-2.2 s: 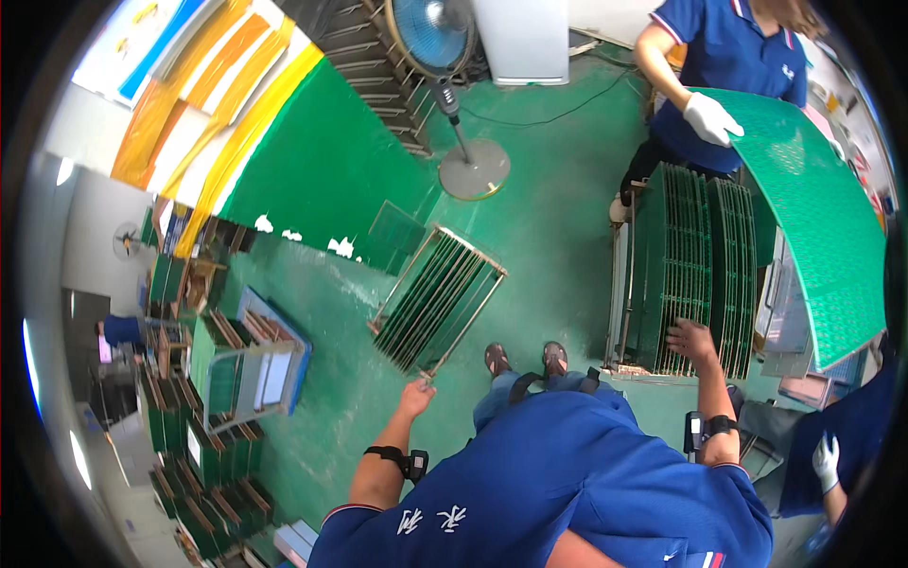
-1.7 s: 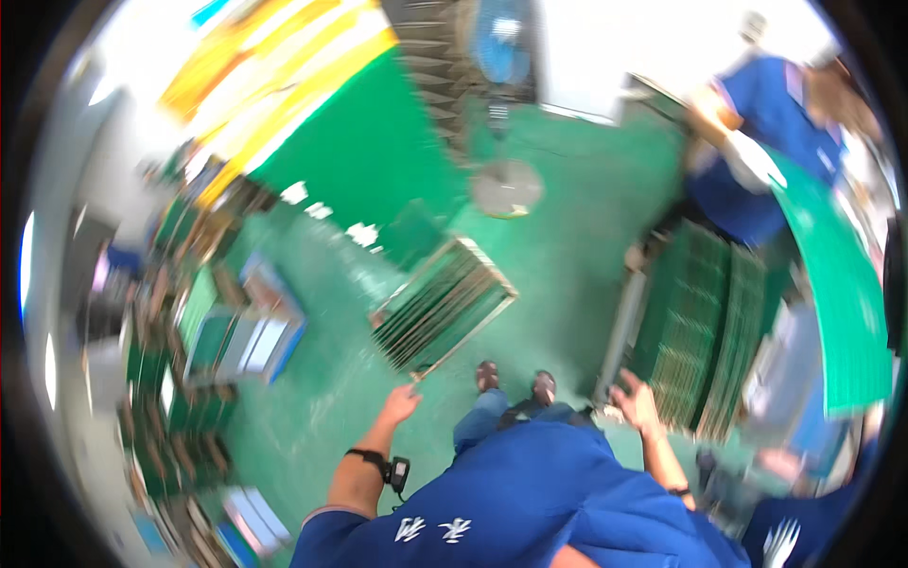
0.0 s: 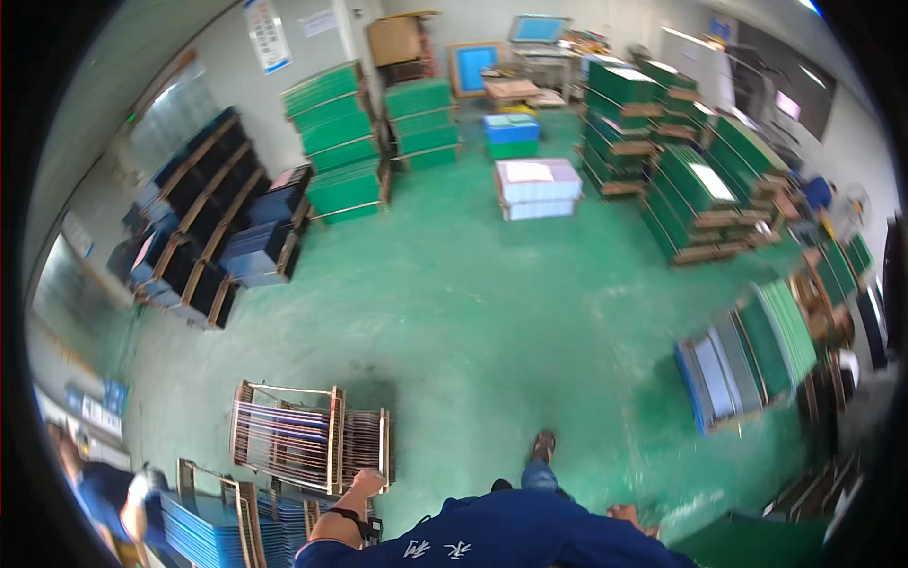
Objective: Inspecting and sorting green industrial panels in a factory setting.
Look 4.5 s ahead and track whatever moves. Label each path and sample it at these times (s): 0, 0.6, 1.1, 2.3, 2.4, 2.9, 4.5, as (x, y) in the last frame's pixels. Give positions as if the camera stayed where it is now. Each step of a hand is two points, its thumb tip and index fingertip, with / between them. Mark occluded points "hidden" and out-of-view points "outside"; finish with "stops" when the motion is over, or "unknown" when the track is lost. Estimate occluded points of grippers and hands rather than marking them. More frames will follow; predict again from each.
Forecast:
left hand: (377, 487)/(371, 481) (407, 420)/(402, 422) (354, 233)/(346, 228) (373, 193)/(371, 197) (372, 190)/(370, 194) (395, 154)/(391, 155) (505, 130)/(506, 131)
right hand: (605, 505)/(602, 505) (624, 378)/(623, 381) (583, 337)/(581, 337) (514, 197)/(516, 200) (518, 200)/(520, 203) (497, 169)/(498, 171) (470, 112)/(468, 118)

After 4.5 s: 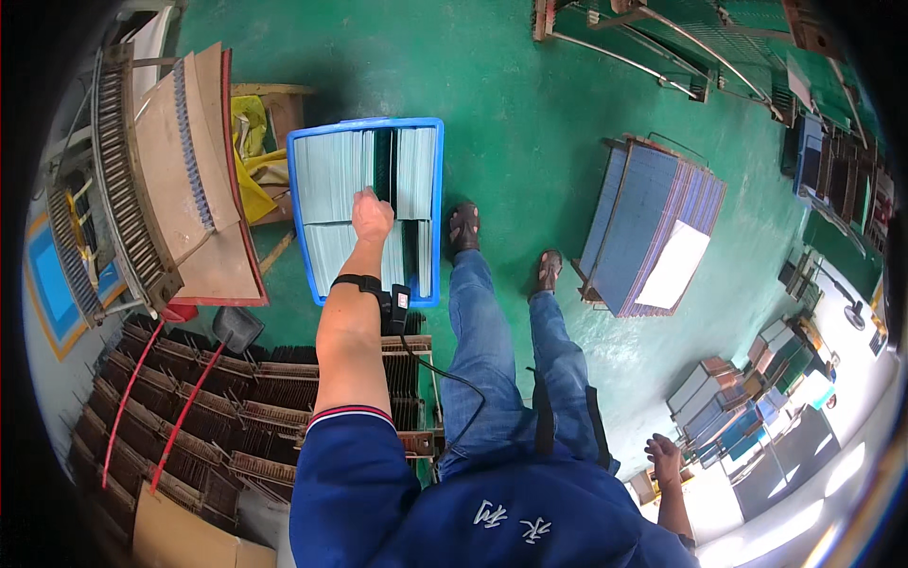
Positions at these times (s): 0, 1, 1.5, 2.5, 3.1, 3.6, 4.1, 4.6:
stack of green circuit panels: hidden hidden (354, 204) (755, 479) (715, 496) (713, 485) (708, 476) (706, 470)
left hand: (380, 203)/(374, 194) (382, 180)/(373, 188) (339, 214)/(321, 227) (730, 508)/(736, 499) (772, 461)/(746, 465) (772, 455)/(748, 450) (717, 484)/(695, 475) (709, 479)/(696, 468)
right hand: (652, 443)/(654, 436) (649, 436)/(650, 430) (637, 395)/(637, 386) (745, 498)/(761, 450) (733, 481)/(742, 469) (724, 480)/(718, 465) (716, 478)/(712, 458) (715, 466)/(711, 456)

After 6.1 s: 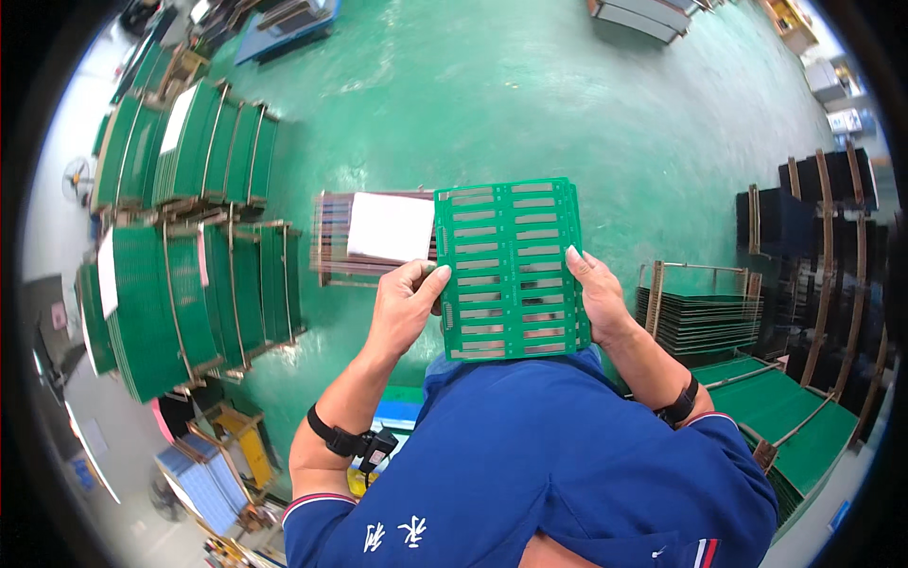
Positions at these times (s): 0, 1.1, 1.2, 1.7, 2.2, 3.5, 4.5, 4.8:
stack of green circuit panels: (511, 270) (643, 1) outside outside outside outside stops
left hand: (446, 269)/(450, 278) outside outside outside outside outside stops
right hand: (573, 247)/(544, 246) (677, 5)/(655, 4) outside outside outside outside stops

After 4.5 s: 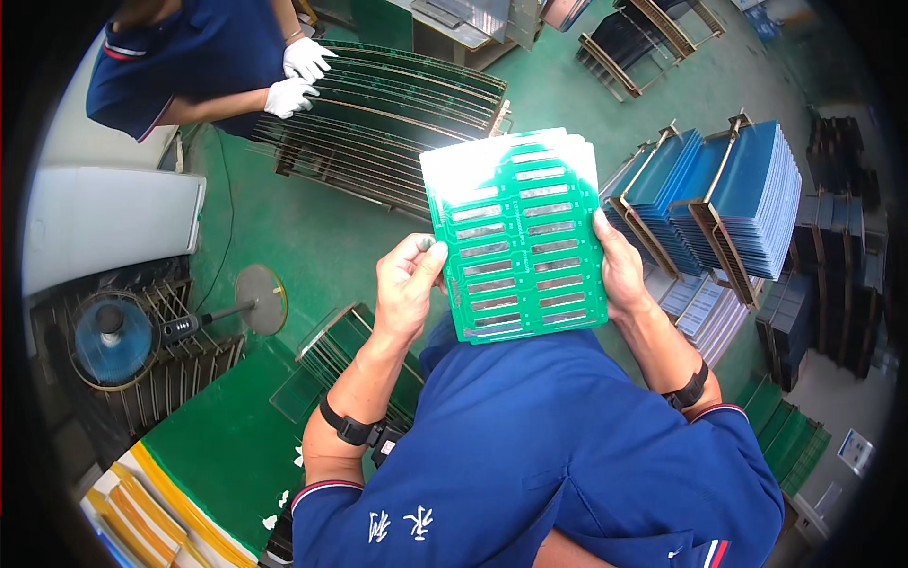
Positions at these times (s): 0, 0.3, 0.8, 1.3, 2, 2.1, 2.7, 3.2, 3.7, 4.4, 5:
stack of green circuit panels: (516, 237) (519, 235) (514, 229) (506, 221) (509, 224) (507, 224) (511, 223) (510, 225) (502, 224) stops
left hand: (442, 244)/(451, 246) (445, 243)/(453, 246) (446, 248)/(449, 245) (437, 243)/(439, 241) (453, 246)/(449, 212) (476, 252)/(478, 217) (487, 243)/(485, 201) (458, 242)/(448, 211) (434, 233)/(435, 233) (402, 226)/(412, 231) (438, 240)/(436, 239)
right hand: (600, 211)/(557, 216) (602, 214)/(561, 212) (578, 236)/(557, 212) unknown

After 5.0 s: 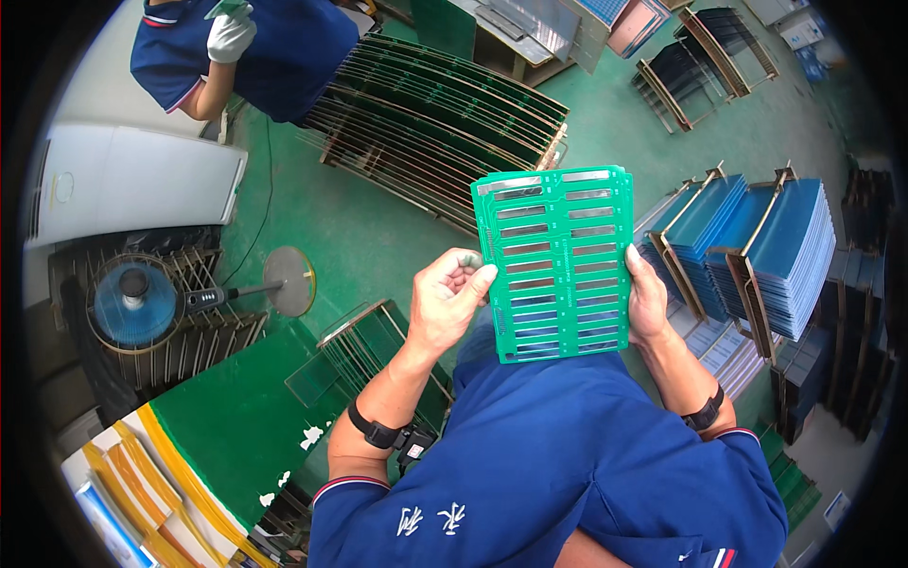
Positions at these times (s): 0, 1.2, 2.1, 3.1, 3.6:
stack of green circuit panels: (556, 264) (547, 256) (547, 258) (597, 211) (594, 240)
left hand: (491, 270)/(489, 268) (475, 264)/(477, 252) (474, 264)/(477, 263) (422, 281)/(434, 279) (437, 279)/(443, 277)
right hand: (632, 246)/(592, 241) (612, 255)/(590, 238) (616, 251)/(589, 235) (616, 233)/(585, 224) (604, 250)/(583, 230)

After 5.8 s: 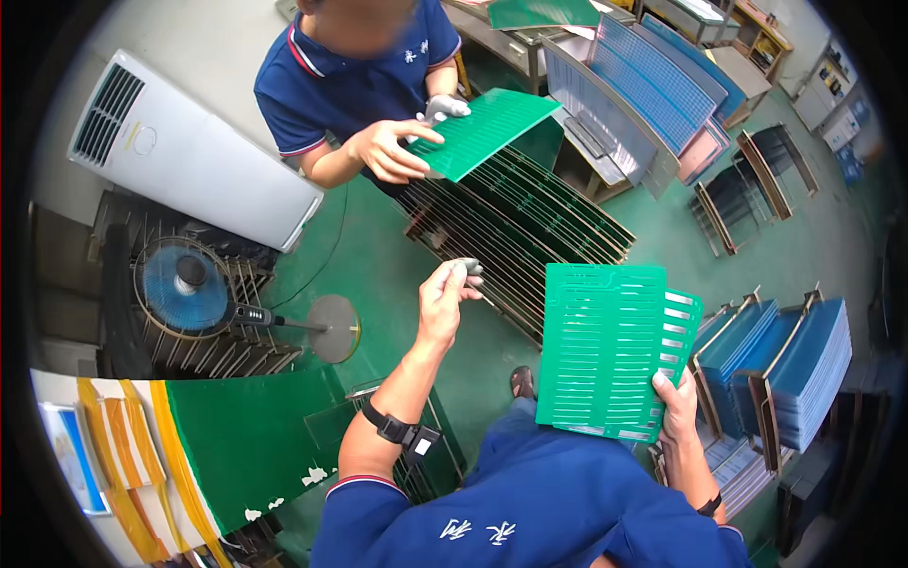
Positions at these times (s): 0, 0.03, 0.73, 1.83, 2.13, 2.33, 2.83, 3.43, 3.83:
stack of green circuit panels: (667, 348) (671, 348) (648, 310) (643, 312) (644, 313) (641, 316) (644, 323) (641, 316) (643, 313)
green circuit panel: (482, 132) (482, 132) (486, 166) (486, 181) (496, 192) (501, 192) (507, 199) (525, 208) (516, 208)
green circuit panel: (602, 348) (604, 347) (592, 296) (587, 295) (583, 291) (582, 288) (590, 287) stops
left hand: (461, 266)/(472, 261) (461, 262)/(473, 258) (467, 224)/(481, 235) (479, 259)/(487, 267) (477, 279)/(485, 285) (472, 274)/(482, 279) (478, 279)/(488, 284) (493, 294)/(501, 299) (491, 299)/(501, 302)
right hand: (656, 374)/(652, 350) (658, 373)/(652, 350) (638, 329)/(643, 314) (629, 327)/(633, 314) (630, 321)/(634, 309) (631, 323)/(633, 309) (637, 327)/(636, 314) (634, 318)/(632, 309) (635, 319)/(634, 307)

